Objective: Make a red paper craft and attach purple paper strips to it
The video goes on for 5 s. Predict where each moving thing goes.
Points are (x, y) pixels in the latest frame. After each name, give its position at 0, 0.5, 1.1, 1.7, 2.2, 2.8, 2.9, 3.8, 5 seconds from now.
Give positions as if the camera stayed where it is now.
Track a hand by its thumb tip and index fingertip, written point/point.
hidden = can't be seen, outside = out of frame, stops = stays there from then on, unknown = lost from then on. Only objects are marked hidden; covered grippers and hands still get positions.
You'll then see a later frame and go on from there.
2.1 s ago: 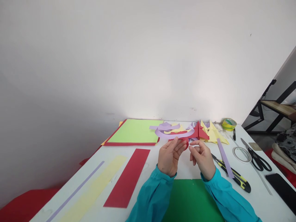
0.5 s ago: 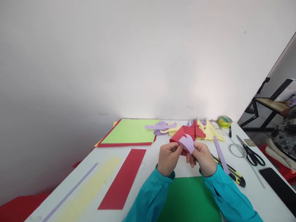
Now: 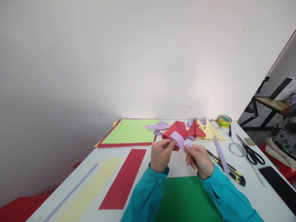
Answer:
red paper cone with purple strip: (176, 134) (175, 134) (177, 138) (177, 138) (182, 139) (182, 136) (181, 135) (176, 131) (178, 137)
left hand: (176, 141)/(178, 146) (174, 141)/(175, 146) (172, 138)/(171, 143) (175, 135)/(173, 139) (172, 137)/(172, 139) (179, 138)/(179, 144) (178, 137)/(179, 143) (171, 135)/(172, 140) (174, 140)/(176, 146)
right hand: (186, 143)/(188, 155) (186, 143)/(187, 156) (214, 136)/(197, 140) (205, 134)/(195, 140) (196, 139)/(193, 141) (190, 143)/(192, 149) (192, 141)/(194, 149) (191, 141)/(193, 153) (192, 140)/(180, 160)

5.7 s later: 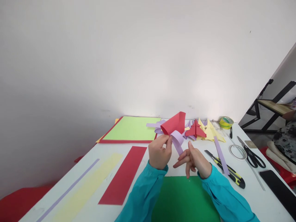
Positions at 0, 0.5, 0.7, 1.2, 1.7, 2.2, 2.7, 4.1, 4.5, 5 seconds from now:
red paper cone with purple strip: (175, 126) (166, 124) (171, 133) (180, 137) (180, 134) (193, 136) (194, 133) (184, 133) (184, 136) (195, 135)
left hand: (173, 139)/(175, 145) (160, 132)/(162, 136) (165, 131)/(164, 135) (170, 134)/(172, 136) (178, 138)/(179, 138) (187, 141)/(181, 153) (174, 136)/(167, 145) (178, 138)/(172, 140) (179, 139)/(174, 140) (174, 137)/(172, 142)
right hand: (188, 139)/(181, 160) (201, 138)/(189, 158) (207, 135)/(197, 150) (197, 139)/(195, 138) (186, 146)/(188, 136) (201, 137)/(200, 145) (202, 134)/(200, 143) (189, 138)/(189, 147) (203, 143)/(184, 135) (209, 132)/(192, 126)

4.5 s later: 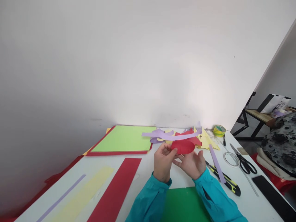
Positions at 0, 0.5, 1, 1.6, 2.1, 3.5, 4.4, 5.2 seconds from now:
red paper cone with purple strip: (183, 144) (193, 143) (190, 144) (190, 143) (187, 144) (181, 142) (181, 144) (179, 141)
left hand: (178, 147)/(173, 149) (174, 145)/(172, 150) (155, 143)/(155, 147) (158, 144)/(157, 147) (180, 145)/(182, 148) (179, 146)/(172, 149) (179, 150)/(173, 152) (177, 146)/(168, 149)
right hand: (201, 150)/(183, 143) (206, 139)/(190, 134) (201, 141)/(188, 137) (201, 140)/(188, 136) (195, 145)/(187, 139) (188, 145)/(177, 153) (184, 146)/(177, 161) (187, 145)/(173, 152)

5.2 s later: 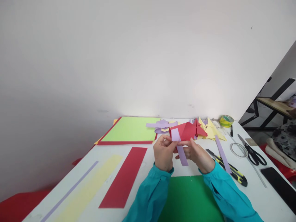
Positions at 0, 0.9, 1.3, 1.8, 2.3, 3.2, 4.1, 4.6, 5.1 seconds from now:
red paper cone with purple strip: (182, 133) (184, 133) (179, 131) (177, 130) (178, 132) (173, 135) (177, 135) (177, 135) (181, 134)
left hand: (179, 138)/(171, 141) (183, 141)/(180, 142) (176, 138)/(172, 139) (173, 137)/(169, 138) (174, 136)/(169, 137) (168, 134)/(167, 133) (178, 140)/(173, 136) (178, 140)/(173, 135) (181, 143)/(176, 137)
right hand: (190, 137)/(176, 144) (191, 136)/(179, 147) (189, 137)/(178, 153) (190, 137)/(180, 156) (196, 135)/(177, 141) (199, 132)/(183, 144) (184, 146)/(186, 154) (184, 145)/(187, 152) (187, 143)/(188, 151)

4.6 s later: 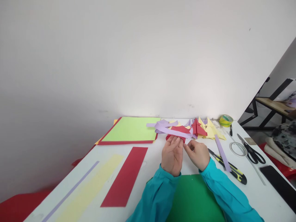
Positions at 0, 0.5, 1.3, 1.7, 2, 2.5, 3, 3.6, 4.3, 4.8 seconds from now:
red paper cone with purple strip: (178, 134) (181, 133) (181, 133) (181, 128) (188, 132) (188, 135) (182, 129) (167, 122) (185, 132) (165, 122)
left hand: (179, 139)/(174, 134) (182, 142)/(177, 136) (180, 139)/(175, 137) (177, 136)/(174, 136) (183, 138)/(178, 139) (186, 141)/(182, 139) (177, 138)/(174, 137) (162, 133)/(158, 132) (184, 141)/(181, 140) (162, 133)/(158, 131)
right hand: (185, 144)/(187, 151) (187, 142)/(189, 150) (187, 143)/(189, 150) (192, 139)/(190, 138) (199, 134)/(189, 139) (195, 136)/(179, 149) (190, 137)/(180, 158) (193, 134)/(185, 151) (190, 138)/(177, 148) (184, 142)/(177, 168)

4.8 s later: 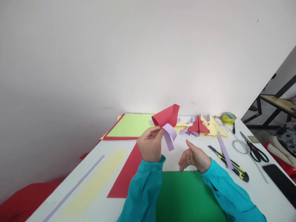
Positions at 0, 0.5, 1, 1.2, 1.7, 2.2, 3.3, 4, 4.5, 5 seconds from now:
red paper cone with purple strip: (167, 118) (171, 130) (179, 133) (182, 134) (186, 131) (188, 130) (189, 130) (182, 140) (182, 145) (175, 133)
left hand: (165, 129)/(161, 127) (166, 128)/(166, 125) (173, 132)/(173, 128) (176, 134)/(175, 129) (181, 134)/(179, 132) (185, 136)/(184, 133) (185, 136)/(184, 132) (167, 128)/(165, 127) (188, 145)/(186, 148) (182, 133)/(181, 132)
right hand: (187, 138)/(180, 164) (193, 133)/(189, 151) (186, 139)/(186, 151) (183, 144)/(188, 152) (191, 137)/(195, 146) (193, 136)/(196, 145) (194, 136)/(194, 145) (192, 139)/(193, 151) (192, 137)/(192, 145) (197, 134)/(189, 139)

